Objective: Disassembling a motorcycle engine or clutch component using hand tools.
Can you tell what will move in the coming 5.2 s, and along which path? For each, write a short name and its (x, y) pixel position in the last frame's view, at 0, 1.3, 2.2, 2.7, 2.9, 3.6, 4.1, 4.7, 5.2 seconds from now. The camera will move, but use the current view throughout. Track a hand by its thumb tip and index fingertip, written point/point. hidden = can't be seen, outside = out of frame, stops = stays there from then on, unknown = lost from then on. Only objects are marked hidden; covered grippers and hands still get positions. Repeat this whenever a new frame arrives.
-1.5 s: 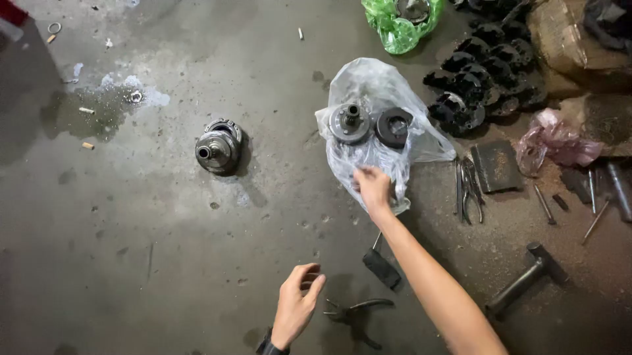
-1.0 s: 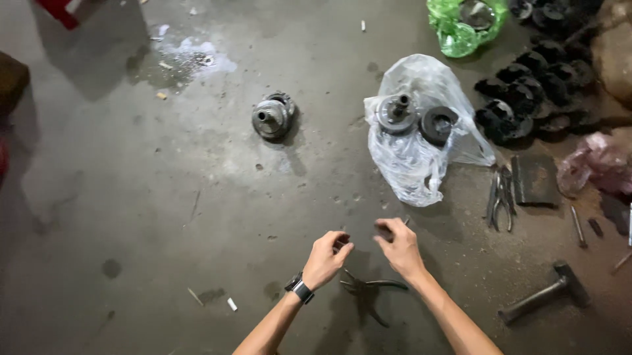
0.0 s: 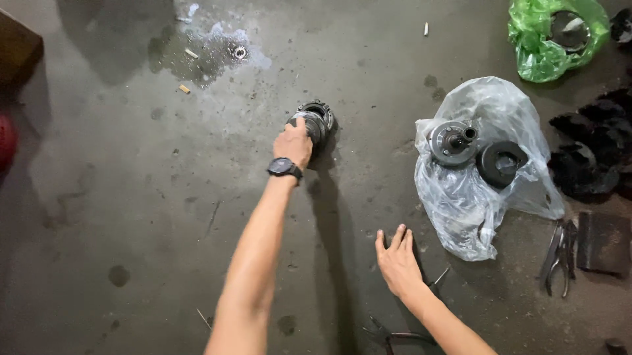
silver clutch drum with shaft: (308, 126) (277, 169) stops
dark round clutch shoe assembly: (319, 112) (370, 219) (375, 254) (376, 250) (376, 250) (386, 281) (385, 284) stops
black-handled pick tool with metal tip: (433, 287) (433, 287) (433, 287) (441, 297) (444, 304) (442, 321) (442, 320) (415, 316) (408, 308)
left hand: (310, 136)/(299, 121) (378, 243)/(357, 198) (361, 269)/(351, 241) (321, 250)/(314, 232) (339, 251)/(326, 246) (385, 304)/(365, 265) (378, 312)/(378, 263) (388, 315)/(378, 268) (391, 314)/(378, 268)
right hand: (395, 262)/(383, 229) (407, 285)/(397, 235) (449, 326)/(462, 306) (429, 303)/(448, 285) (434, 306)/(450, 289) (430, 312)/(434, 290) (430, 309)/(433, 294) (403, 300)/(402, 287) (399, 298)/(397, 281)

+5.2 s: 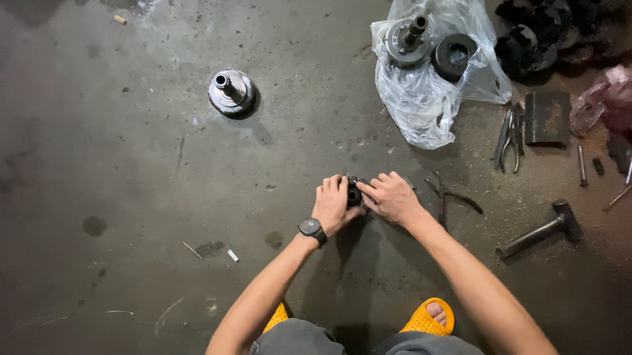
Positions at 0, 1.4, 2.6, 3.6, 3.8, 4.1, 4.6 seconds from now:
dark round clutch shoe assembly: (354, 193) (362, 195) (361, 208) (361, 202) (358, 192) stops
black-handled pick tool with metal tip: (369, 196) (392, 202) hidden (405, 208) (385, 202) hidden hidden
left hand: (359, 215)/(343, 177) (362, 218)/(359, 176) (356, 190)/(356, 184) (360, 227)/(360, 186) (363, 213)/(341, 176) (354, 217)/(345, 177) (359, 218)/(347, 179)
right hand: (364, 197)/(361, 183) (382, 202)/(386, 190) (381, 203)/(367, 190) (395, 206)/(395, 199) (380, 201)/(380, 190) (372, 192)/(371, 182) (372, 192)/(370, 182)

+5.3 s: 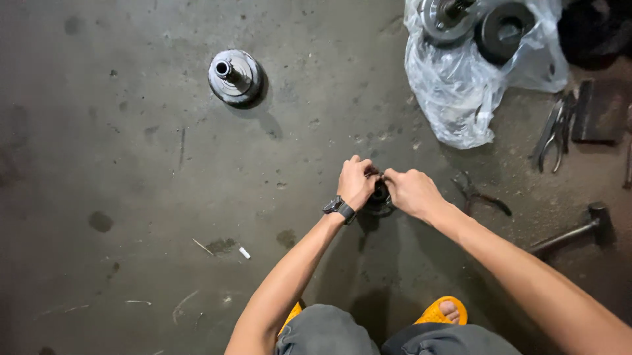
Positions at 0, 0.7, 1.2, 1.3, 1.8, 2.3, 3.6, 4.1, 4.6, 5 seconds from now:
dark round clutch shoe assembly: (377, 195) (376, 198) (377, 189) (376, 182) (376, 182) (376, 182) (377, 191) (369, 187) stops
steel slip-joint pliers: (555, 130) (555, 130) (555, 130) (555, 130) (558, 121) (624, 160) (453, 251) (440, 209) (404, 212) (567, 260)
left hand: (376, 176)/(375, 173) (367, 201)/(361, 181) (375, 218)/(371, 175) (363, 213)/(358, 173) (369, 211)/(355, 180) (366, 205)/(351, 177) (388, 211)/(359, 167) (402, 224)/(395, 194) (375, 222)/(382, 214) (368, 210)/(352, 180)
right hand: (389, 187)/(388, 180) (403, 169)/(413, 156) (493, 189)/(499, 180) (537, 178)/(542, 172) (546, 135)/(553, 140) outside (438, 252)/(431, 245) (440, 213)/(419, 219) (429, 215)/(423, 212) (526, 236)/(520, 229)

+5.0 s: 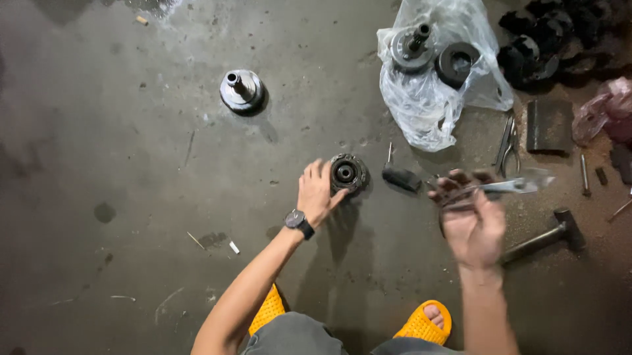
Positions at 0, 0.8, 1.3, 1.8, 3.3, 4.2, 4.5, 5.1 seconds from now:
dark round clutch shoe assembly: (347, 173) (351, 170) (350, 171) (351, 170) (356, 177) (356, 172) (348, 179) (361, 185)
steel slip-joint pliers: (494, 188) (372, 205) (368, 197) (366, 202) (375, 206) (368, 203) (361, 205) (392, 213)
left hand: (346, 192)/(332, 164) (350, 192)/(338, 154) (351, 196)/(338, 153) (356, 177)/(351, 178) (352, 200)/(349, 158) (360, 179)/(354, 179) (317, 156)/(314, 158) (360, 202)/(346, 159)
right hand: (469, 185)/(462, 177) (371, 216)/(375, 227) (364, 210)/(370, 216) (365, 211)/(368, 216) (373, 216)/(379, 224) (369, 211)/(372, 211) (360, 214)/(368, 225) (390, 225)/(399, 232)

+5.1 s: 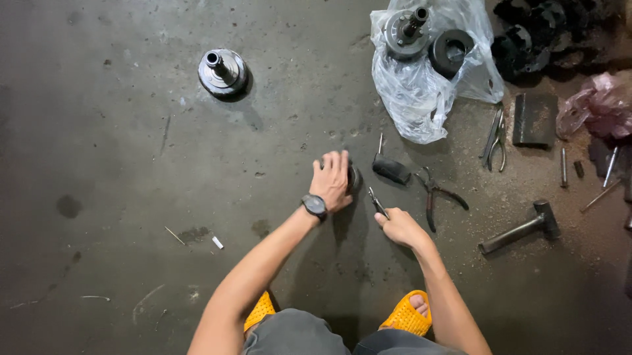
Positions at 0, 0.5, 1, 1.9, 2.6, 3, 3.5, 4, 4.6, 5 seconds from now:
steel slip-joint pliers: (378, 204) (364, 209) (364, 204) (358, 198) (369, 201) (454, 155) (451, 164) stops
dark retaining ring with tabs: hidden hidden hidden hidden hidden hidden hidden (340, 168) (304, 147) (300, 147)
left hand: (348, 193)/(335, 149) (344, 197)/(341, 151) (346, 190)/(340, 153) (355, 178)/(349, 177) (304, 147)/(296, 144) (323, 178)/(320, 174) (325, 179)/(320, 173) (322, 175)/(320, 174) (290, 153)/(285, 145) (318, 179)/(318, 173)
right hand: (377, 216)/(385, 222) (364, 220)/(369, 225) (363, 215)/(367, 218) (358, 204)/(361, 206) (371, 215)/(375, 215) (434, 172)/(452, 163) (356, 191)/(353, 186) (359, 184)/(358, 183) (386, 194)/(382, 191) (364, 202)/(360, 197)

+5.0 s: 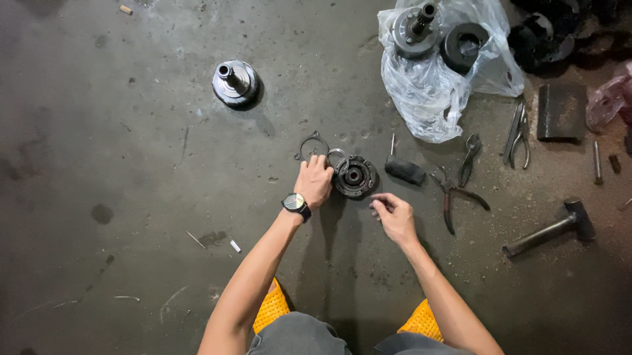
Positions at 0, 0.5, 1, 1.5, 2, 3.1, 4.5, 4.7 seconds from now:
dark round clutch shoe assembly: (354, 177) (354, 177) (354, 180) (353, 184) (354, 188) (353, 192) (345, 195) (345, 195)
metal-handled hammer: (551, 230) (551, 230) (562, 236) (389, 213) (358, 208) (377, 211) (385, 207) (386, 207)
thin metal spring ring: (336, 160) (311, 150) (304, 149) (304, 149) (304, 149) (304, 149) hidden hidden
left hand: (328, 181)/(328, 175) (302, 149)/(300, 144) (357, 212)/(340, 162) (360, 205)/(342, 161) (360, 209)/(343, 167) (360, 212)/(342, 166) (306, 149)/(301, 146) (289, 138)/(285, 135)
right hand: (376, 203)/(372, 198) (421, 205)/(419, 199) (531, 234)/(552, 244) (397, 231)/(410, 198) (375, 217)/(378, 187) (382, 229)/(389, 198) (390, 228)/(400, 200) (390, 227)/(400, 200)

